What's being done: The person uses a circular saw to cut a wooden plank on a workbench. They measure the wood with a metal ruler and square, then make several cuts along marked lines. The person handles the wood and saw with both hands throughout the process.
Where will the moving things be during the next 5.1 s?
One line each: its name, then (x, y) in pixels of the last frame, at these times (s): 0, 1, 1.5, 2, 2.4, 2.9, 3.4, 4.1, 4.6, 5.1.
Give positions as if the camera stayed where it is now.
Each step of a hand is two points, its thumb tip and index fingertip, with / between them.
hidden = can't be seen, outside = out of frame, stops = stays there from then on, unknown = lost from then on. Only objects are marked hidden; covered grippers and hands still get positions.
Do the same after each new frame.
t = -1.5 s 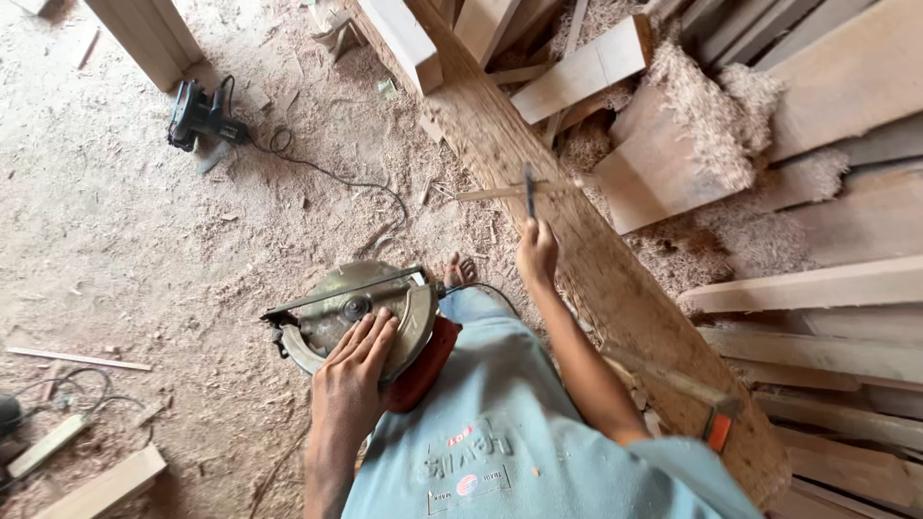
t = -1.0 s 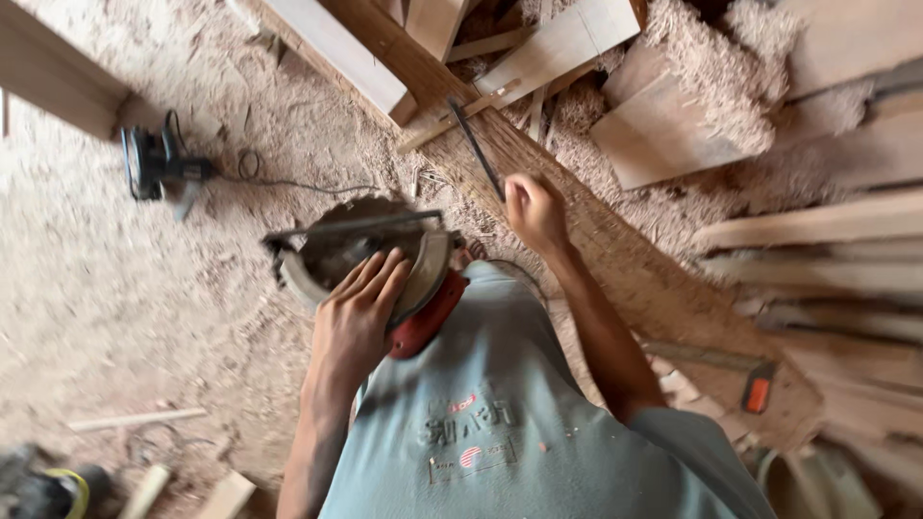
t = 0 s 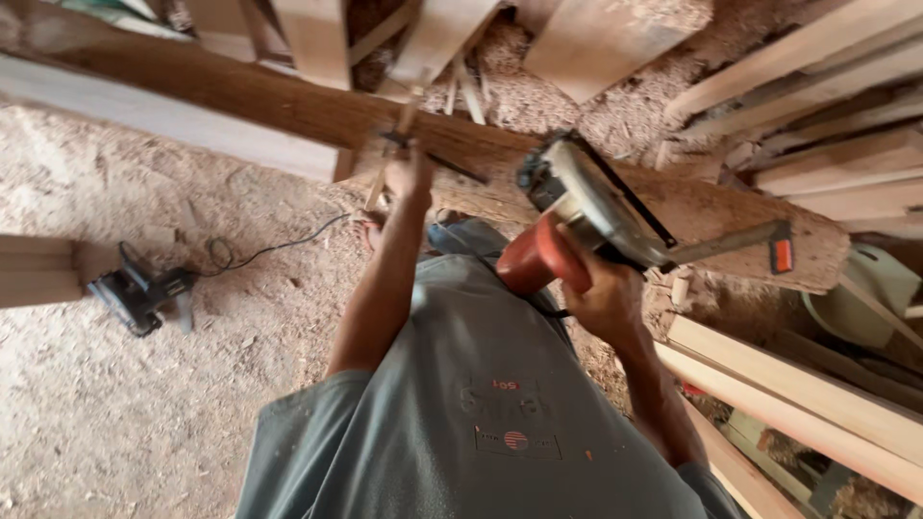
red circular saw with silver guard: (584, 219) (538, 205) (527, 192) (519, 180) (517, 176) (502, 174) (490, 172) (500, 160) (494, 169) (476, 190)
metal and wood saw edge guide: (404, 144) (454, 76) outside outside outside outside (432, 45) (470, 46) (468, 57) (376, 130)
left hand: (415, 134)/(414, 148) outside outside outside (491, 20)/(502, 34) (444, 53)/(449, 52) (445, 152)/(433, 168) (410, 141)/(423, 139) (418, 154)/(426, 147) (443, 12)/(455, 7)
right hand: (563, 270)/(562, 226) (534, 279)/(503, 265) (541, 261)/(499, 242) (538, 247)/(505, 225) (545, 234)/(514, 211) (525, 236)/(488, 211) (506, 234)/(471, 212) (529, 203)/(507, 161) (526, 219)/(510, 168) (513, 242)/(485, 216)

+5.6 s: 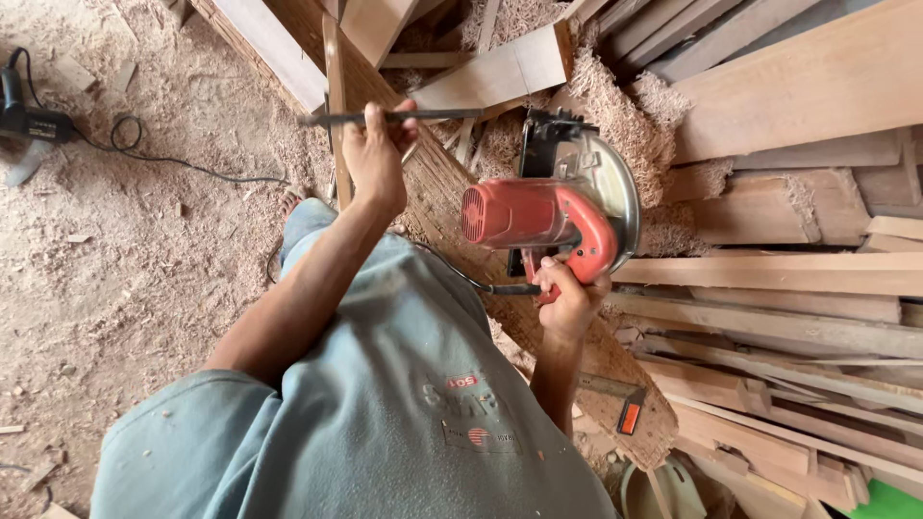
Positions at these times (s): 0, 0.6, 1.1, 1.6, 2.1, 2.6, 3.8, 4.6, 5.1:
red circular saw with silver guard: (562, 206) (559, 193) (557, 190) (609, 181) (699, 160) (576, 142) (484, 187) (487, 193) (475, 188)
metal and wood saw edge guide: (350, 118) (365, 104) (378, 102) outside outside outside outside (499, 58) (478, 87)
left hand: (369, 100)/(381, 110) (405, 94)/(416, 97) (412, 94)/(425, 97) outside outside outside outside (489, 80)/(485, 73) (339, 184)/(333, 188)
right hand: (552, 262)/(560, 261) (549, 255)/(560, 251) (546, 252)/(554, 251) (562, 259)/(611, 237) (599, 244)/(717, 243) (556, 230)/(573, 200) (458, 269)/(442, 220) (475, 255)/(459, 216) (466, 237)/(473, 194)

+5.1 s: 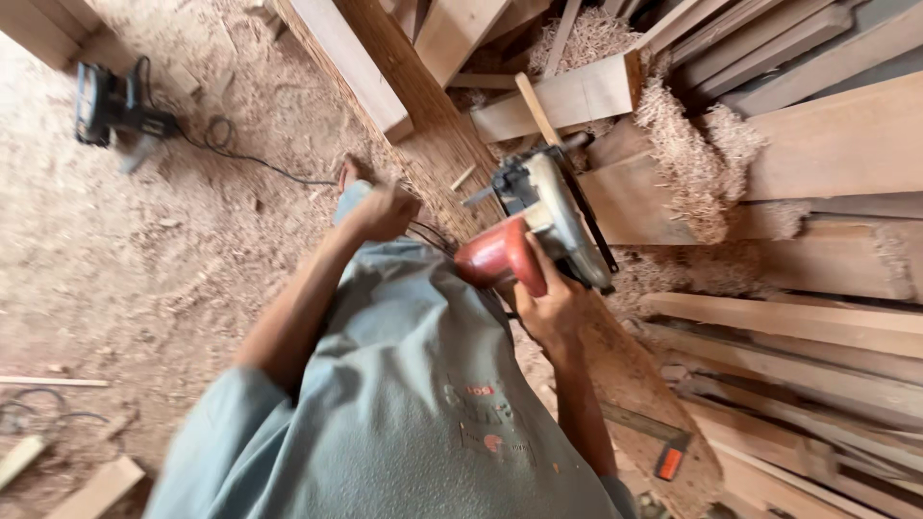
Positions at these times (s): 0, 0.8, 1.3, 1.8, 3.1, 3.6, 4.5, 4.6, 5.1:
red circular saw with silver guard: (537, 231) (478, 174) (420, 185) (454, 187) (416, 197) (428, 196) (462, 202) (461, 201) (461, 209)
metal and wood saw edge guide: (548, 137) (488, 80) (445, 89) (474, 93) (440, 108) (452, 104) (487, 108) (488, 103) (501, 107)
left hand: (414, 212)/(408, 215) (394, 165)/(395, 165) (362, 149)/(358, 116) (446, 215)/(479, 195) (437, 253)/(447, 237) (449, 240)/(465, 228) (472, 262)/(495, 229) (469, 259)/(497, 226) (454, 241)/(499, 227)
right hand: (524, 275)/(534, 236) (442, 232)/(448, 177) (402, 228)/(419, 173) (399, 247)/(415, 214) (456, 272)/(465, 260) (476, 261)/(473, 258) (464, 267)/(513, 223) (460, 268)/(515, 225) (456, 258)/(518, 223)

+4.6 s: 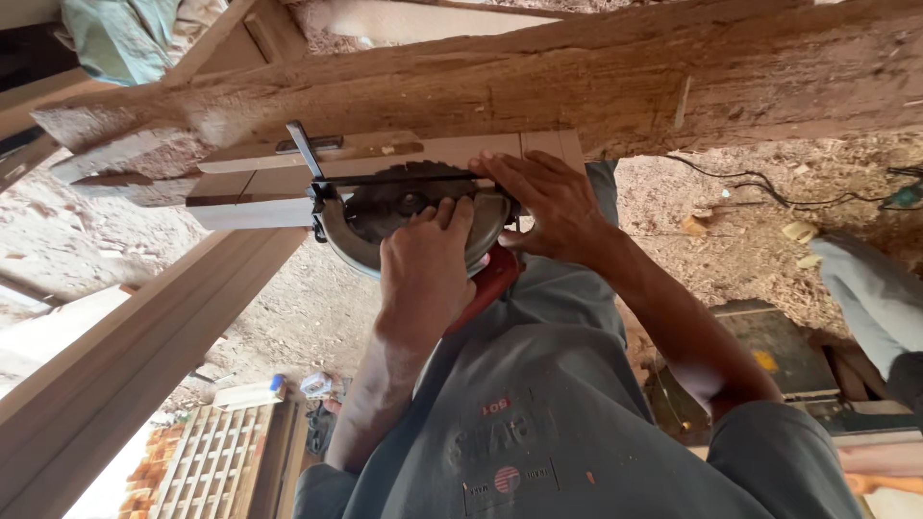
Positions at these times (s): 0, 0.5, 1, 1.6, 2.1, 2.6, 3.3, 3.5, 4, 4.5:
red circular saw with silver guard: (414, 231) (413, 251) (406, 242) (388, 142) (380, 132) (376, 139) (369, 133) (369, 130) (380, 113) (371, 109)
metal and wood saw edge guide: (307, 151) (309, 147) (303, 131) (329, 16) (334, 39) (329, 56) (320, 45) (323, 44) (341, 31) (335, 25)
left hand: (478, 262)/(465, 200) (430, 303)/(453, 226) (408, 294)/(442, 227) (447, 238)/(445, 142) (421, 235)/(431, 176) (412, 223)/(419, 188) (410, 211)/(415, 193) (410, 209)/(416, 191) (411, 184)/(418, 172) (404, 184)/(424, 173)
right hand: (505, 235)/(485, 161) (494, 231)/(487, 151) (497, 247)/(484, 208) (462, 169)/(460, 149) (459, 146)/(456, 124) (461, 147)/(453, 125) (458, 137)/(453, 134) (456, 136)/(461, 141) (461, 140)/(461, 120) (444, 145)/(453, 109)

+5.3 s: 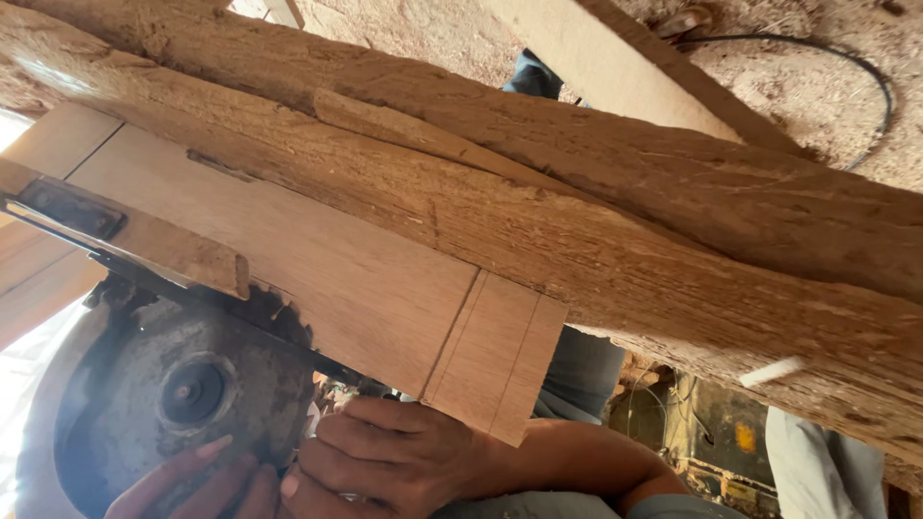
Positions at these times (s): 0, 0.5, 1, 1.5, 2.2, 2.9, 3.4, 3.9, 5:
red circular saw with silver guard: (185, 398) (191, 400) (204, 430) (201, 483) (225, 484) (290, 372) (316, 348) (396, 362) (364, 345)
metal and wood saw edge guide: (79, 223) (93, 222) (98, 255) (57, 344) (35, 453) (150, 307) (167, 282) (218, 283) (162, 265)
left hand: (274, 480)/(306, 465) (264, 489)/(295, 474) (279, 485)/(305, 467) outside/(314, 476) (321, 512)/(330, 499) (407, 413)/(406, 395) (404, 415)/(398, 391) (362, 477)/(324, 447) (329, 441)/(286, 434)
right hand: (330, 471)/(286, 477) (334, 487)/(304, 485) (350, 515)/(335, 517) outside (351, 497)/(357, 470) (382, 466)/(392, 440) (406, 423)/(405, 407) (480, 358)/(497, 313) (421, 395)/(475, 330)

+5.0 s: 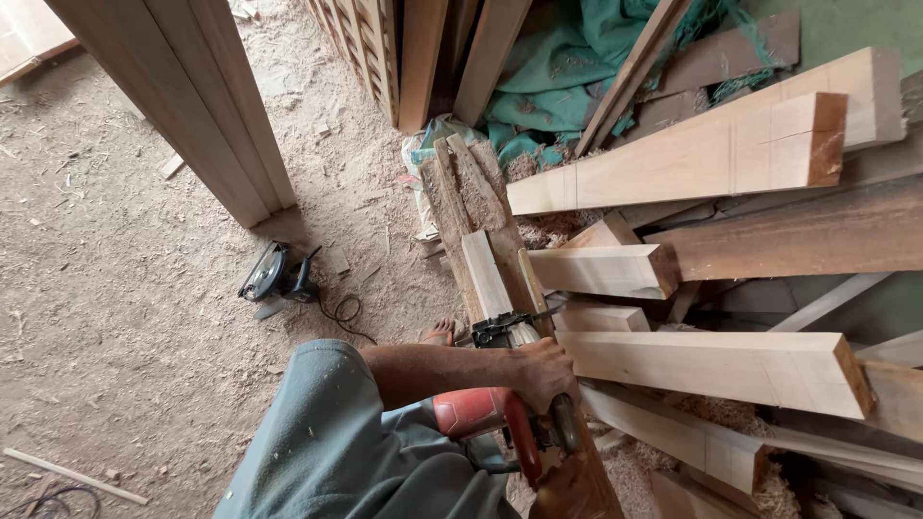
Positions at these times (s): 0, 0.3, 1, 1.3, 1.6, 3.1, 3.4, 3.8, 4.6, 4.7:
red circular saw with silver guard: (509, 401) (511, 400) (504, 385) (533, 362) (572, 369) (608, 462) (603, 459) (596, 461) (601, 462) (606, 464)
metal and wood saw edge guide: (542, 310) (544, 308) (532, 296) (572, 286) (615, 308) (635, 385) (631, 382) (622, 378) (625, 379) (630, 382)
left hand: (542, 422)/(568, 411) (547, 422)/(574, 413) (544, 406)/(575, 387) (495, 300)/(490, 298) (506, 320)/(503, 315) (505, 383)/(505, 388) stops
right hand: (580, 450)/(560, 450) (586, 450)/(564, 452) (581, 440)/(573, 447) (520, 404)/(545, 378) (542, 394)/(563, 358) (556, 491)/(589, 451) (549, 490)/(585, 450) (540, 496)/(578, 451) (549, 497)/(582, 452) (556, 498)/(587, 455)

